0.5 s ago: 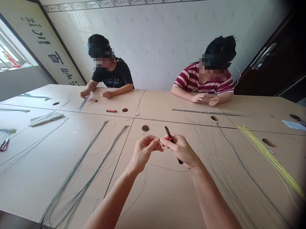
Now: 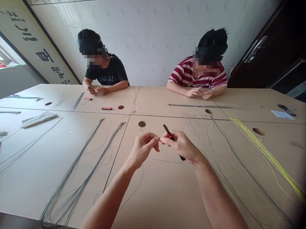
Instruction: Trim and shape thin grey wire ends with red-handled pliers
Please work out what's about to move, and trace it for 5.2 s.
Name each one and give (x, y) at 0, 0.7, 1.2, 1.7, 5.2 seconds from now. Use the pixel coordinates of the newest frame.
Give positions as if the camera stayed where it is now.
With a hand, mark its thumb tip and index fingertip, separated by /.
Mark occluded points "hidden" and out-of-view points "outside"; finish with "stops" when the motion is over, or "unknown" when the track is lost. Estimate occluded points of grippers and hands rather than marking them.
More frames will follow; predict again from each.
red-handled pliers: (173, 141) (172, 136) (173, 129) (169, 134) (171, 169)
left hand: (160, 137)/(159, 143) (154, 142)/(157, 147) unknown
right hand: (160, 138)/(163, 143) (161, 132)/(163, 137) (163, 124)/(165, 129) (158, 130)/(161, 136) (169, 172)/(169, 180)

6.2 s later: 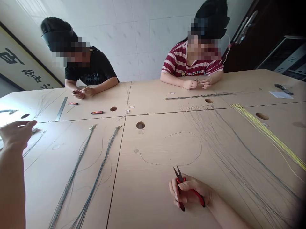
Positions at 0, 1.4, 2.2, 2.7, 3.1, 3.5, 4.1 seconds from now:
red-handled pliers: (183, 184) (174, 160) (175, 137) (188, 130) (190, 131) (189, 135) (199, 131)
thin grey wire: (196, 160) (196, 160) (172, 164) (177, 163) (178, 163) stops
left hand: (44, 116)/(33, 124) (151, 155)/(150, 158) (152, 130)/(156, 130) (174, 128)/(172, 125) (171, 128)/(170, 131) (170, 126)/(168, 130) (172, 129)/(174, 134)
right hand: (180, 186)/(180, 196) (161, 161)/(159, 157) (161, 135)/(163, 138) (176, 121)/(183, 129) (178, 121)/(188, 131) (171, 132)/(169, 131) (178, 128)/(178, 132)

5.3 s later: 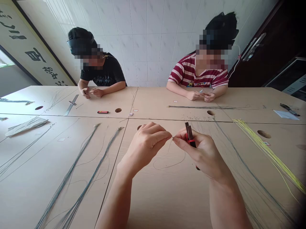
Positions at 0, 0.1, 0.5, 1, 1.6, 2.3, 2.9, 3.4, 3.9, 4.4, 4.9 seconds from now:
left hand: (170, 137)/(173, 140) (169, 137)/(173, 140) (169, 138)/(173, 141) (169, 139)/(174, 142) (170, 136)/(174, 141) (167, 128)/(171, 131) (165, 138)/(182, 129) (164, 136)/(179, 132) (173, 133)/(173, 129) (172, 131)/(172, 135) (174, 133)/(174, 134)
right hand: (174, 138)/(179, 145) (174, 137)/(179, 145) (175, 138)/(179, 146) (175, 138)/(179, 146) (174, 135)/(178, 143) (174, 135)/(170, 134) (177, 130)/(176, 133) (179, 131)/(180, 136) (176, 134)/(177, 139) (174, 136)/(175, 140) (177, 136)/(179, 142)

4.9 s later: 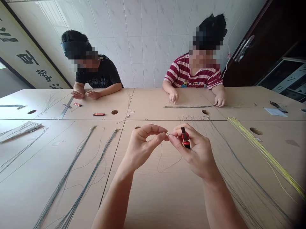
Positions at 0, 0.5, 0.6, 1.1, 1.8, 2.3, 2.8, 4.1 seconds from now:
thin grey wire: (165, 169) (165, 171) (165, 171) (164, 169) (165, 171) (165, 175) (164, 177) (164, 178)
left hand: (167, 133)/(168, 134) (166, 132)/(165, 137) (165, 131)/(165, 136) (168, 133)/(169, 137) (166, 134)/(165, 139) (165, 135)/(166, 141) stops

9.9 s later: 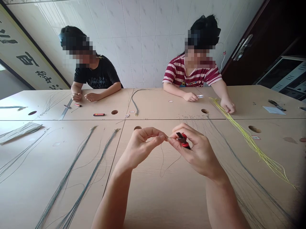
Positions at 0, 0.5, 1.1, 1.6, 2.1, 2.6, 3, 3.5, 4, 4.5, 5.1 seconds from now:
red-handled pliers: (183, 141) (183, 140) (182, 141) (183, 140) (183, 140) (183, 140) (183, 140) (181, 141) (180, 148) (182, 147) (183, 143)
right hand: (170, 139)/(173, 144) (170, 139)/(173, 144) (170, 140)/(173, 145) (171, 138)/(175, 144) (171, 138)/(175, 143) (171, 138)/(174, 143) (171, 139)/(174, 144) (171, 138)/(174, 144) (180, 141)/(171, 145) (177, 141)/(171, 145) (172, 140)/(174, 144)

